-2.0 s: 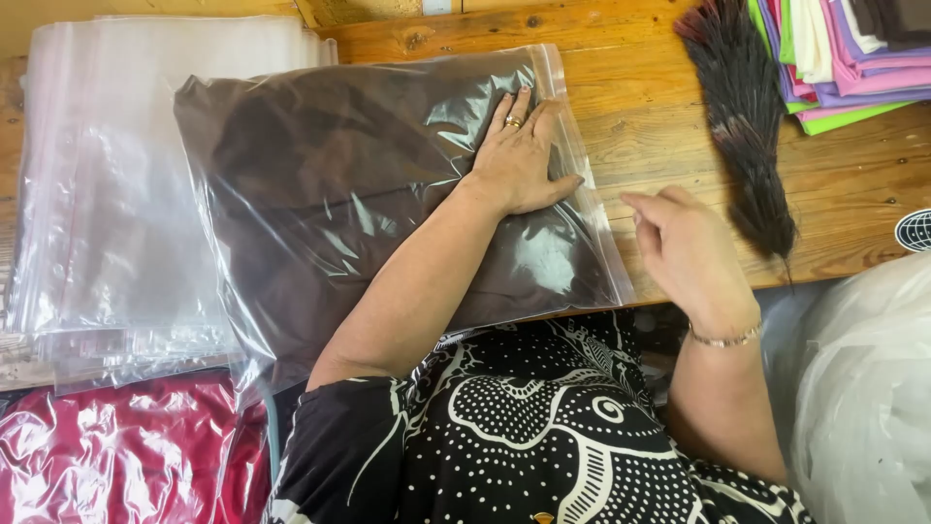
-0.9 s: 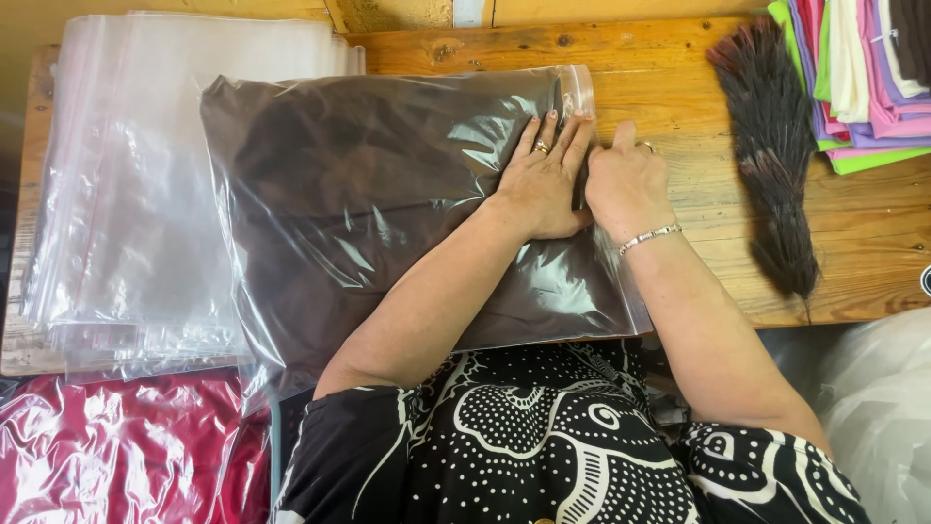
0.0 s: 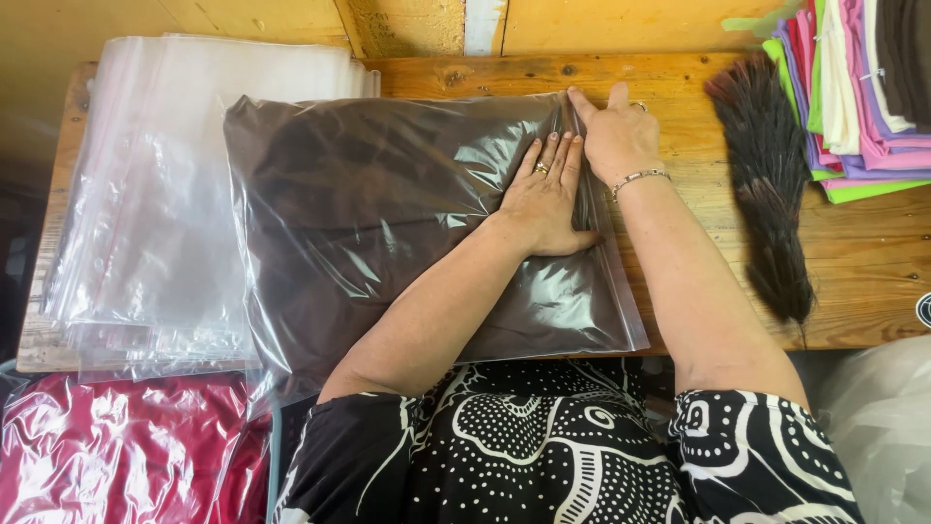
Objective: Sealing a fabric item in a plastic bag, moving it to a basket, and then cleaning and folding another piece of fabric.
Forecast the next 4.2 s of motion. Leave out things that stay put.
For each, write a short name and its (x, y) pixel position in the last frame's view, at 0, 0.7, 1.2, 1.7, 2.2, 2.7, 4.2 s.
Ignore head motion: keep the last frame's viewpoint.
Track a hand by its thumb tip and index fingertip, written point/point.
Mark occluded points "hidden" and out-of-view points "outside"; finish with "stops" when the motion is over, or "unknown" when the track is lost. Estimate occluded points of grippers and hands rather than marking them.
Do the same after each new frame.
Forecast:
left hand: (602, 238)/(578, 141) (578, 194)/(572, 129) (551, 144)/(534, 149) (530, 141)/(520, 149) (520, 134)/(511, 140) (537, 143)/(515, 142) (541, 157)/(521, 151)
right hand: (591, 124)/(570, 90) (604, 143)/(613, 161) (614, 113)/(608, 164) (600, 119)/(591, 167) (567, 165)/(576, 174) (573, 191)/(580, 179) (578, 182)/(582, 185)

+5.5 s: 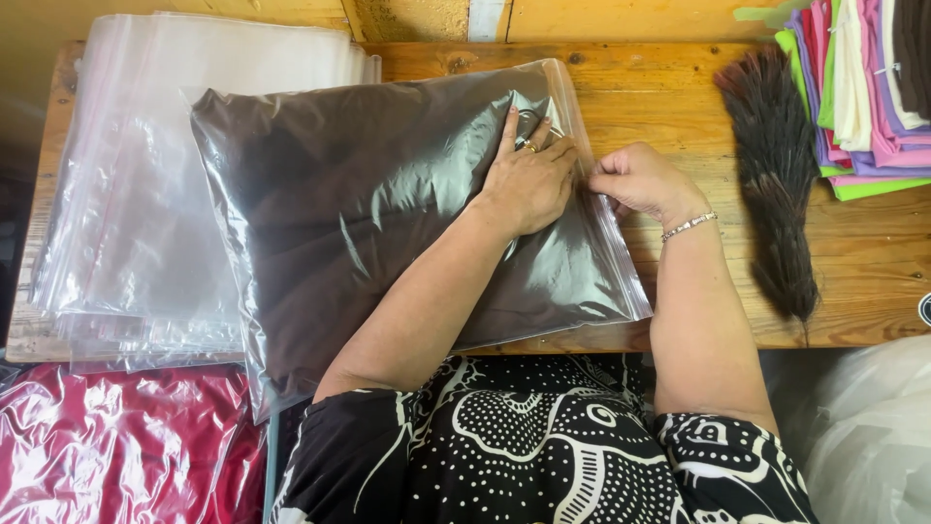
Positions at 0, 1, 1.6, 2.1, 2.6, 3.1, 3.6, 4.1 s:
right hand: (586, 180)/(596, 190) (593, 211)/(620, 226) (600, 218)/(620, 241) (607, 247)/(642, 263) (619, 287)/(650, 306) (628, 316)/(648, 342) (632, 317)/(635, 339) (611, 204)/(607, 175)

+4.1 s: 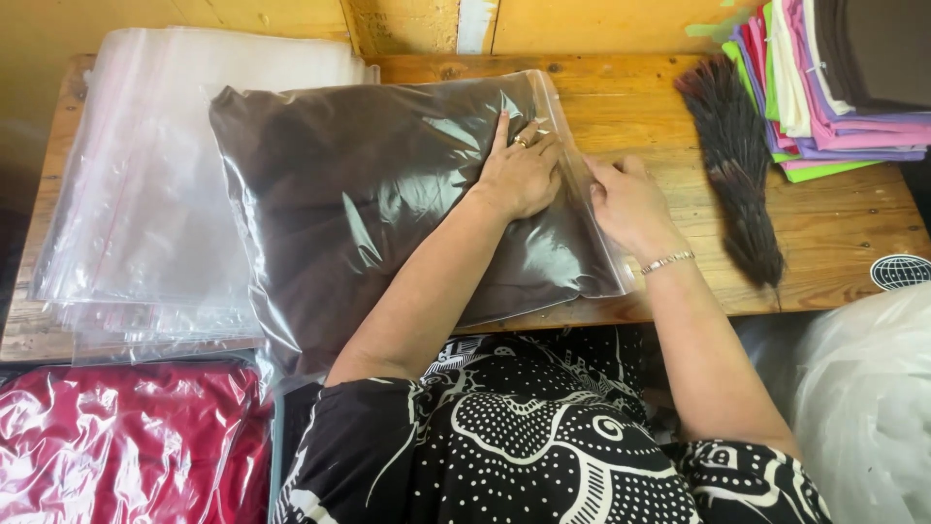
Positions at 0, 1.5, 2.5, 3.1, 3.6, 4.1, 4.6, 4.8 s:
left hand: (561, 170)/(560, 148) (553, 175)/(559, 148) (558, 189)/(551, 105) (562, 184)/(555, 113) (560, 165)/(560, 128) (557, 164)/(564, 143) stops
right hand: (592, 189)/(587, 164) (589, 208)/(572, 204) (595, 170)/(582, 149) (581, 165)/(565, 168) (612, 244)/(590, 216) (591, 200)/(565, 174) (613, 263)/(584, 231) (624, 291)/(598, 266)

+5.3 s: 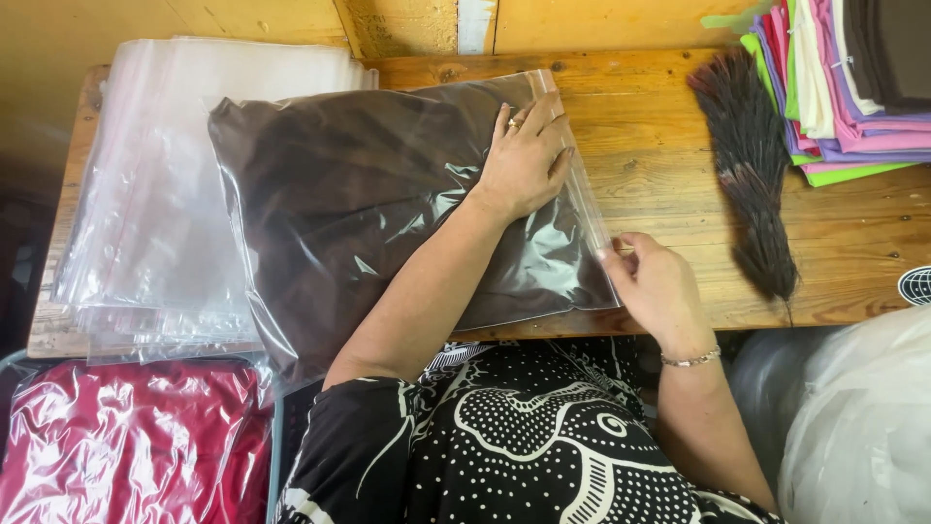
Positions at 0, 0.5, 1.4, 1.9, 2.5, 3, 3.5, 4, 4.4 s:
clear zip bag with brown cushion: (410, 215) (423, 217) (566, 203) (565, 201) (538, 189) (522, 198) (523, 199) (530, 189) (532, 194)
dark feather duster: (748, 172) (748, 172) (748, 172) (753, 133) (544, 160) (695, 132) (634, 115) (473, 200) (719, 140)
left hand: (566, 152)/(565, 127) (552, 167)/(550, 127) (525, 221)/(506, 170) (543, 240)/(489, 166) (512, 253)/(456, 184) (504, 276)/(433, 189) (511, 274)/(465, 199) (519, 272)/(432, 196) (520, 270)/(463, 188)
right hand: (603, 251)/(619, 238) (625, 233)/(629, 233) (584, 224)/(627, 173) (745, 235)/(783, 213) (620, 265)/(613, 231) (724, 219)/(731, 200) (675, 186)/(681, 187) (564, 277)/(552, 257) (731, 215)/(744, 209)

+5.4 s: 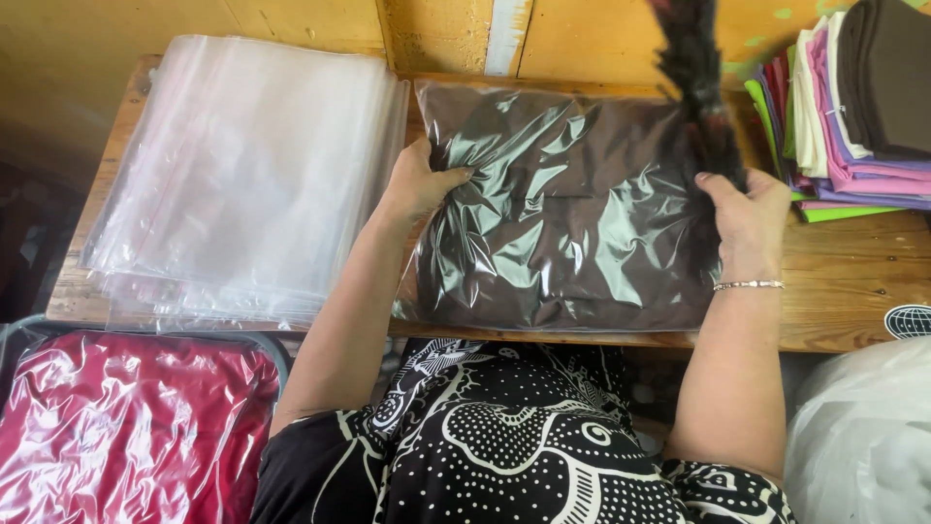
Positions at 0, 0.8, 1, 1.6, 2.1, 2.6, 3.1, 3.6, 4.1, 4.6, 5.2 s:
clear zip bag with brown cushion: (567, 207) (555, 167) (561, 166) (569, 175) (549, 202) (551, 200) (561, 197) (560, 193) (552, 198) (561, 198) (547, 204)
dark feather duster: (701, 84) (672, 123) (486, 182) (468, 166) (681, 131) (730, 185) (580, 167) (487, 191) (732, 192) (528, 167) (744, 180)
left hand: (469, 171)/(457, 154) (456, 168)/(453, 129) (481, 222)/(456, 191) (515, 233)/(503, 215) (531, 235)/(505, 180) (540, 242)/(493, 181) (529, 240)/(484, 177) (504, 240)/(463, 159) (547, 273)/(511, 193) (534, 269)/(487, 194) (491, 222)/(438, 169)
right hand: (700, 174)/(707, 167) (689, 221)/(703, 186) (570, 244)/(552, 220) (562, 227)/(536, 201) (703, 202)/(710, 197) (715, 249)/(729, 247) (605, 256)/(616, 244) (536, 283)/(534, 270) (725, 266)/(735, 266) (583, 253)/(585, 232) (678, 224)/(702, 262)

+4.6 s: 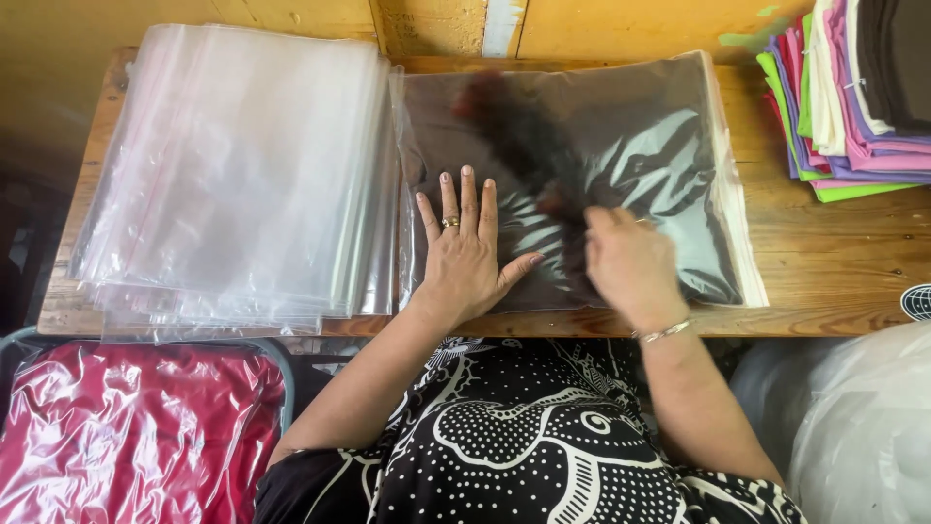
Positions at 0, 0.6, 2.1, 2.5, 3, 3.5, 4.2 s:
clear zip bag with brown cushion: (567, 185) (551, 190) (546, 210) (543, 205) (542, 203) (546, 203) (533, 199)
dark feather duster: (531, 153) (757, 157) (526, 138) (680, 149) (614, 159) (505, 189) (748, 187)
left hand: (542, 261)/(489, 184) (494, 213)/(436, 159) (529, 243)/(495, 183) (533, 243)/(496, 186) (531, 239)/(495, 183) (516, 243)/(482, 195) (537, 237)/(504, 170)
right hand: (591, 241)/(591, 219) (688, 206)/(712, 243) (579, 239)/(568, 204) (682, 212)/(688, 191) (636, 250)/(641, 218) (552, 286)/(544, 250) (640, 239)/(666, 201)

